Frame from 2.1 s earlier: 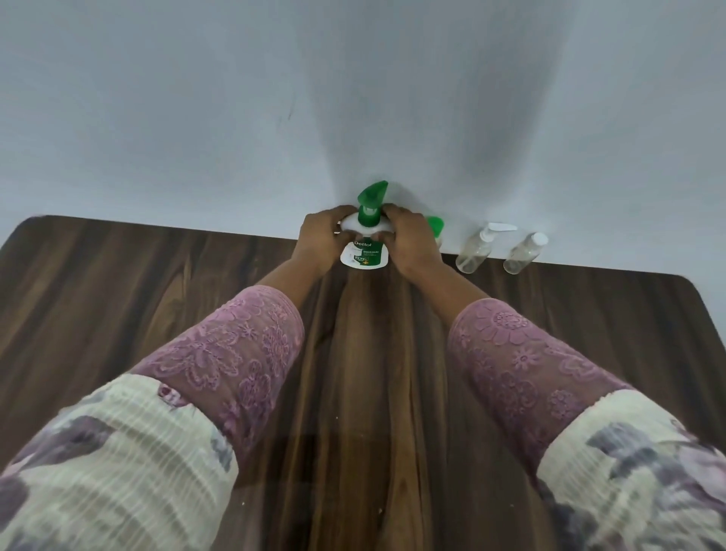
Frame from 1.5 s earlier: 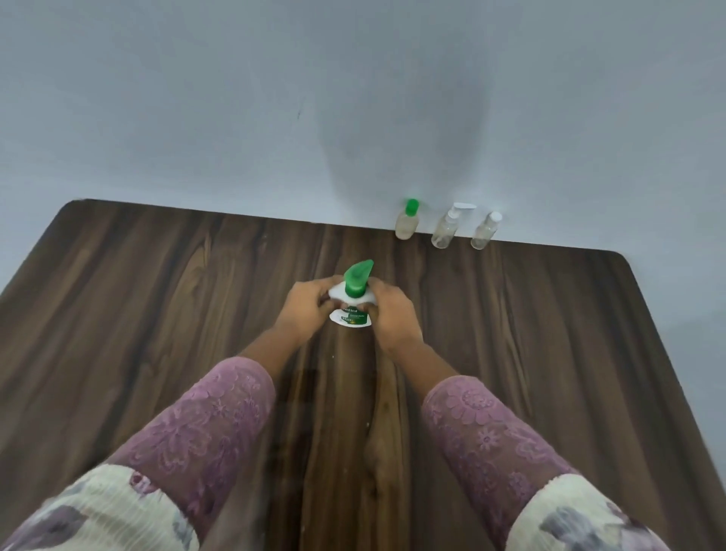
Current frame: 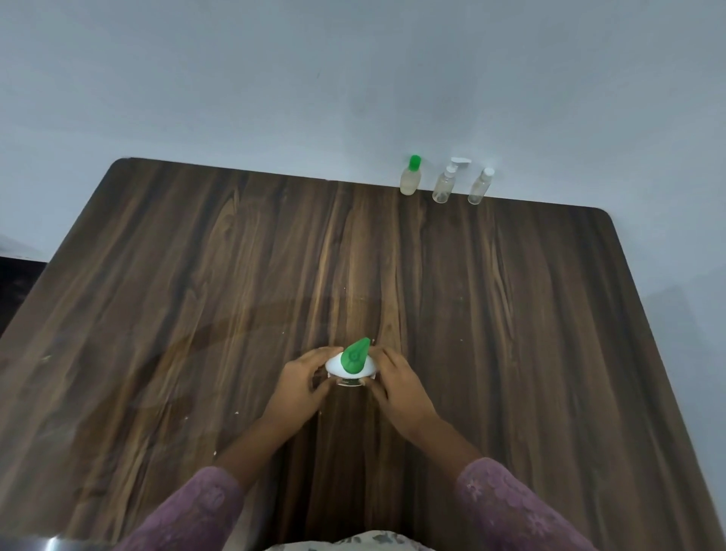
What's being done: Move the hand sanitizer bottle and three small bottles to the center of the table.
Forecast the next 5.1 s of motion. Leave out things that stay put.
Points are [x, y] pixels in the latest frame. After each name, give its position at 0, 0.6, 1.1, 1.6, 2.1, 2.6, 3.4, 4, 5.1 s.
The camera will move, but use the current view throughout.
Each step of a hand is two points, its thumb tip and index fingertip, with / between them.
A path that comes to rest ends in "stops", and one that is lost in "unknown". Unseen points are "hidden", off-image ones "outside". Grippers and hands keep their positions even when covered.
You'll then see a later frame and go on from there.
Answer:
small bottle with green cap: [411, 177] [411, 177] [411, 177] [413, 186] [404, 274] [407, 367] [407, 380] stops
small clear bottle with white pump: [445, 185] [445, 185] [445, 185] [445, 185] [445, 185] [445, 185] [445, 185] [445, 185] [454, 309]
left hand: [335, 374]/[343, 348] [328, 277]/[341, 253] [391, 185]/[394, 168] [402, 202]/[406, 186] [374, 285]/[395, 267] [343, 322]/[358, 310] [359, 309]/[371, 304] [411, 208]/[417, 194] [414, 282]/[427, 273]
right hand: [366, 374]/[365, 344] [417, 295]/[421, 268] [415, 187]/[429, 169] [414, 192]/[418, 188] [411, 284]/[407, 274] [410, 376]/[406, 359] [433, 395]/[430, 352] [444, 217]/[460, 206] [444, 319]/[464, 310]

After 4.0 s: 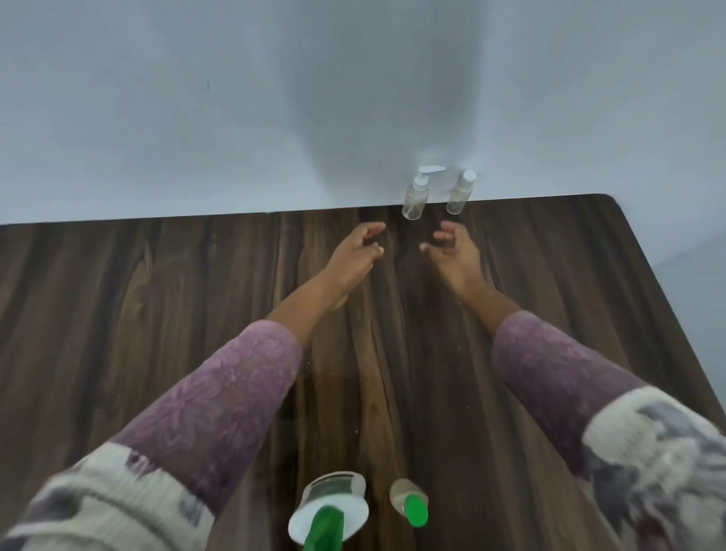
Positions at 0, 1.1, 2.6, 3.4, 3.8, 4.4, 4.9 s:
small clear bottle with white pump: [415, 199] [454, 375] [468, 504] stops
small clear screw-top bottle: [459, 194] [459, 194] [459, 194] [459, 198] [485, 289] [550, 532] outside
small white screw cap: [468, 176] [468, 176] [468, 176] [468, 182] [499, 277] [579, 550] outside
left hand: [377, 250]/[383, 227] [397, 360]/[412, 337] [378, 319]/[390, 298] [435, 238]/[437, 211] [417, 274]/[424, 252] [280, 426]/[296, 394] [275, 497]/[293, 463]
right hand: [422, 247]/[440, 227] [444, 391]/[469, 379] [517, 361]/[529, 321] [452, 202]/[466, 193] [476, 296]/[485, 281] [535, 537]/[547, 522] outside

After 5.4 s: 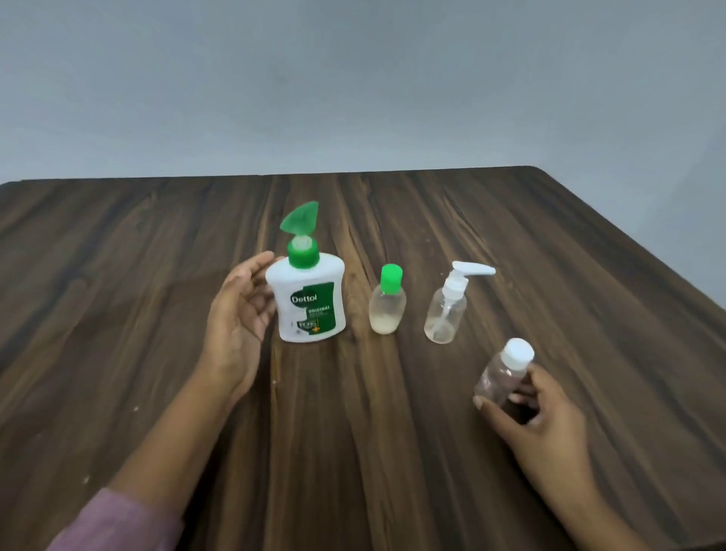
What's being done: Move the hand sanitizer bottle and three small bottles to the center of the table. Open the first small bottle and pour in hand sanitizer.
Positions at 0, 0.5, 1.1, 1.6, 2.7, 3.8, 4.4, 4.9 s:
small clear screw-top bottle: [500, 377] [528, 437] [522, 450] [464, 465] [399, 430] [411, 417] [428, 419] [413, 415]
small white screw cap: [517, 353] [539, 397] [535, 410] [442, 417] [355, 431] [365, 422] [153, 321] [139, 347]
left hand: [248, 272]/[275, 255] [279, 299]/[270, 269] [268, 308]/[254, 292] [340, 358]/[330, 324] [359, 361]/[353, 356] [368, 369]/[371, 349] [164, 298]/[143, 293] [214, 289]/[171, 275]
right hand: [471, 407]/[494, 372] [471, 399]/[499, 368] [470, 397]/[499, 376] [432, 395]/[443, 366] [392, 384]/[387, 350] [399, 371]/[400, 345] [401, 370]/[406, 349] [388, 372]/[396, 353]

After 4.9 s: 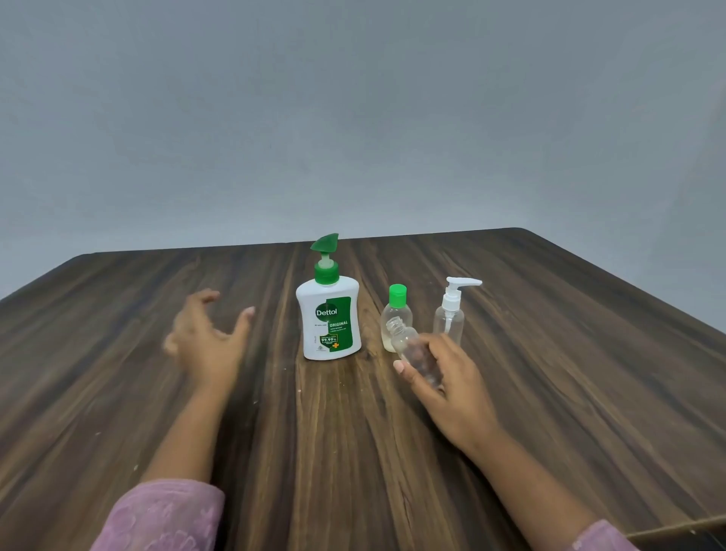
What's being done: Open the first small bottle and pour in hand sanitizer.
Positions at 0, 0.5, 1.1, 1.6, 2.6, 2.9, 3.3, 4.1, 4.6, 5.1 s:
white Dettol bottle with green pump: [329, 314] [329, 315] [330, 359] [338, 360] [348, 368] stops
small clear screw-top bottle: [415, 352] [413, 339] [400, 317] [390, 318] [389, 316] [393, 318] [392, 320] [389, 320] [398, 322] [400, 321]
small white screw cap: [200, 337] [190, 352] stops
left hand: [254, 308]/[220, 297] [339, 312]/[321, 292] [317, 314]/[314, 275] [331, 279]/[322, 273] [322, 291]/[324, 266] [325, 299]/[333, 273] [319, 299]/[335, 285] [322, 300]/[333, 278] [324, 317]/[335, 292] [319, 306]/[337, 296]
right hand: [399, 362]/[405, 350] [403, 355]/[405, 334] [399, 330]/[403, 307] [390, 330]/[392, 302] [395, 334]/[407, 285] [396, 341]/[415, 308] [401, 343]/[419, 310] [408, 349]/[414, 318] [414, 342]/[425, 308] [422, 338]/[421, 309]

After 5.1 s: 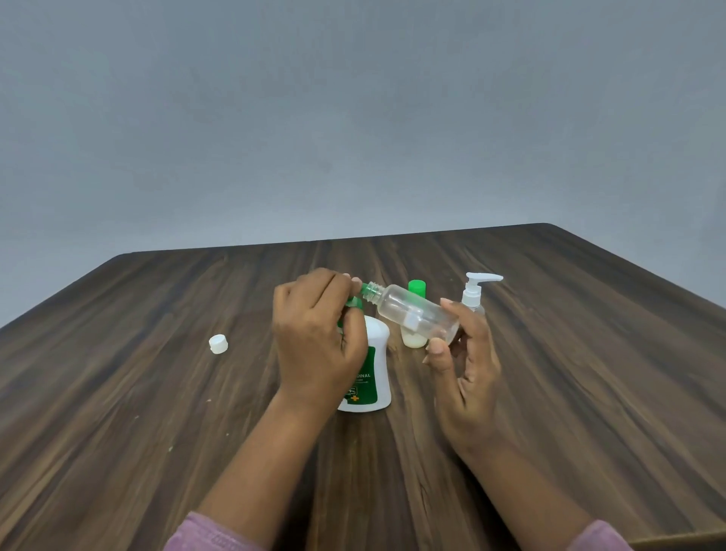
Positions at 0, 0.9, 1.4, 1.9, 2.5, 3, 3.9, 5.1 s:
left hand: [338, 300]/[355, 291] [339, 306]/[354, 301] [340, 278]/[349, 283] [341, 294]/[354, 291] [346, 303]/[354, 301] [344, 300]/[355, 296] [343, 301]/[355, 294] [335, 290]/[349, 293]
right hand: [439, 332]/[438, 303] [429, 344]/[437, 316] [425, 339]/[432, 307] [417, 344]/[432, 320] [437, 337]/[440, 308] [428, 337]/[429, 306] [417, 345]/[430, 317] [417, 341]/[424, 308]

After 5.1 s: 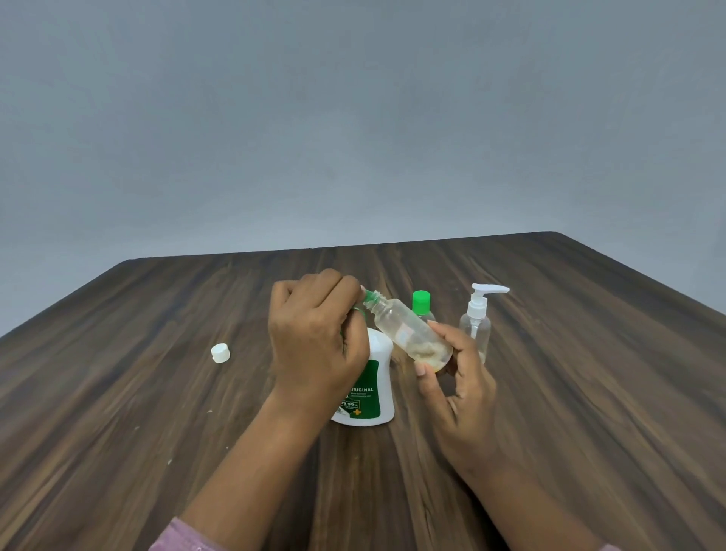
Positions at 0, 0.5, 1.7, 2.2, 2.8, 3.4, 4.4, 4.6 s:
left hand: [338, 304]/[353, 307] [343, 302]/[356, 304] [339, 301]/[352, 305] [341, 312]/[356, 311] [343, 314]/[357, 311] [342, 315]/[356, 314] [355, 282]/[359, 306] [349, 296]/[355, 316]

